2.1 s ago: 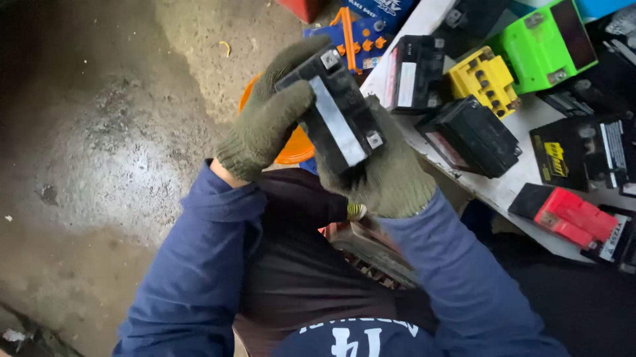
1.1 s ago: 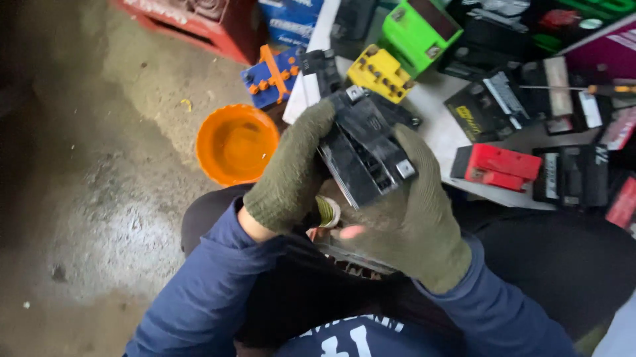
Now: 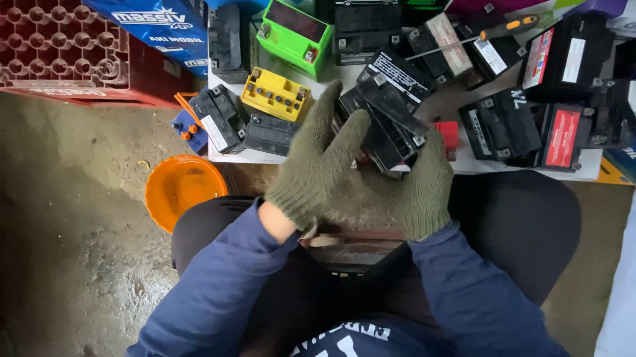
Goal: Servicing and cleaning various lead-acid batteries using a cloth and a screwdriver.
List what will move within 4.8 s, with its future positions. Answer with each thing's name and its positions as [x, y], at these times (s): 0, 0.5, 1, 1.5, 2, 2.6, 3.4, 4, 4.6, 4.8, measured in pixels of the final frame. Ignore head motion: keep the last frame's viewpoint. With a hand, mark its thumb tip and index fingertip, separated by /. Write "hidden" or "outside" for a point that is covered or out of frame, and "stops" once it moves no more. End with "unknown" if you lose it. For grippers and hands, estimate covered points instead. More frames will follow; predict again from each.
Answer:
small black battery with loose vent strip: [384, 126] [354, 116] [346, 110] [346, 113] [346, 117] [341, 112] stops
left hand: [360, 116]/[341, 82] [323, 121]/[342, 72] [321, 101]/[337, 66] [333, 87]/[340, 76] [337, 100]/[345, 80] [306, 107]/[331, 65] [311, 104]/[333, 66] [340, 109]/[356, 94] [329, 80]/[337, 64] [329, 83]/[336, 66]
right hand: [393, 136]/[397, 121] [342, 157]/[365, 93] [333, 140]/[363, 98] [355, 118]/[371, 96] [379, 106]/[360, 102] [468, 98]/[457, 89] [443, 71]/[442, 53] [403, 97]/[404, 89] stops

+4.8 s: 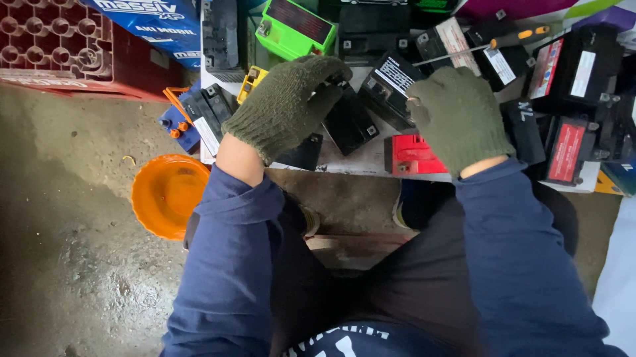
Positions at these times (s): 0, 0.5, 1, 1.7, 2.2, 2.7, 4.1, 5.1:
right hand: [413, 101]/[413, 97] [415, 102]/[413, 99] [389, 131]/[390, 128] [365, 145]/[362, 135] [364, 146]/[362, 134] [366, 145]/[365, 135] [388, 135]/[387, 127] [421, 101]/[429, 111]

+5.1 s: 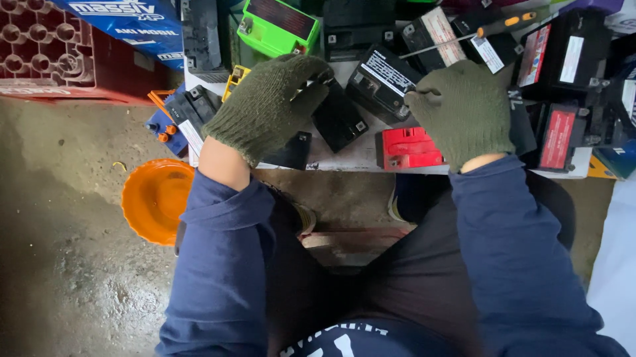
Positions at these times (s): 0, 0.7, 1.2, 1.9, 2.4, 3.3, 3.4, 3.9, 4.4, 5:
left hand: [324, 86]/[328, 73] [323, 85]/[327, 69] [324, 85]/[326, 70] [321, 82]/[325, 67] [308, 114]/[316, 97] [352, 208]/[348, 196] [356, 212]/[352, 199] [364, 209]/[353, 196] [357, 211]/[348, 197] [356, 210]/[347, 196]
right hand: [410, 95]/[418, 104] [421, 98]/[417, 96] [426, 95]/[426, 108] [361, 135]/[353, 125] [443, 94]/[432, 94] [345, 123]/[344, 115] [344, 123]/[343, 115] [337, 124]/[343, 102] [341, 129]/[346, 105] [348, 123]/[347, 103]

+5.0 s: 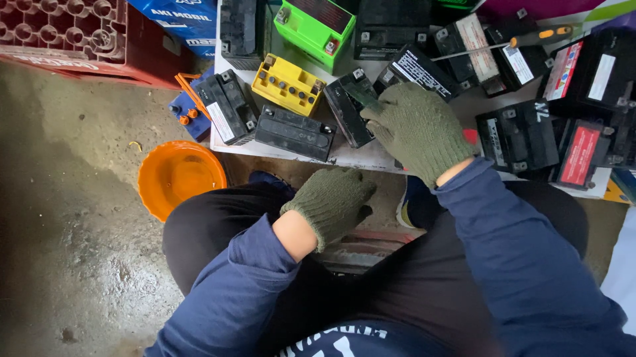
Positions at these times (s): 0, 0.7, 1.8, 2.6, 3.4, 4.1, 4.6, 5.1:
left hand: [371, 208]/[364, 194] [371, 207]/[359, 194] [371, 208]/[370, 189] [374, 206]/[376, 187] [374, 208]/[378, 190] [402, 146]/[417, 146] [396, 149]/[409, 143] [396, 149]/[405, 147]
right hand: [373, 121]/[374, 102] [384, 117]/[377, 101] [463, 97]/[455, 87] [456, 88]/[454, 105] [452, 88]/[452, 97] [412, 139]/[410, 138] [410, 144]/[401, 134] [411, 154]/[405, 142]

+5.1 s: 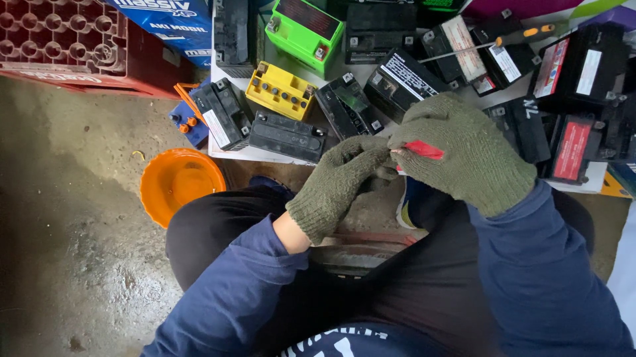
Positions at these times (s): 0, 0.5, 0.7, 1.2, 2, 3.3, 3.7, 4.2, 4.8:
left hand: [383, 150]/[394, 148] [379, 146]/[389, 143] [372, 146]/[385, 139] [373, 138]/[387, 146] [364, 152]/[364, 143] [346, 149]/[357, 137] [298, 112]/[313, 98] [306, 103]/[309, 89] [304, 75]/[313, 59]
right hand: [398, 154]/[392, 143] [392, 147]/[387, 138] [387, 147]/[383, 135] [387, 141]/[390, 132] [353, 122]/[353, 113] [359, 113]/[357, 105] [356, 112]/[357, 102] [353, 120]/[362, 112] [365, 116]/[370, 110]

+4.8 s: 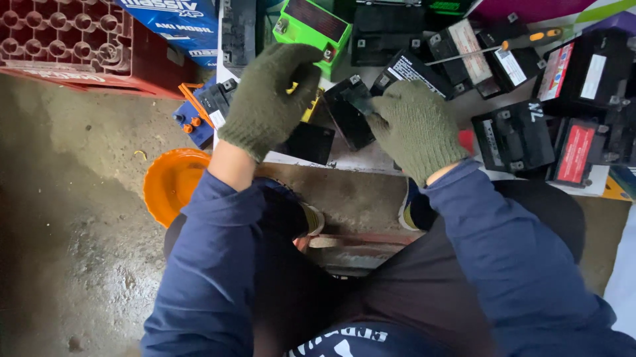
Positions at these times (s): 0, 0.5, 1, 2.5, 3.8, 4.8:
left hand: [313, 73]/[321, 57] [312, 76]/[318, 61] [320, 81]/[322, 68] [361, 89]/[362, 80] [354, 74]/[353, 68] [355, 77]/[350, 67]
right hand: [370, 115]/[376, 109] [373, 129]/[374, 124] [370, 133]/[368, 119] [437, 94]/[433, 93] [358, 115]/[360, 105] [366, 133]/[364, 117]

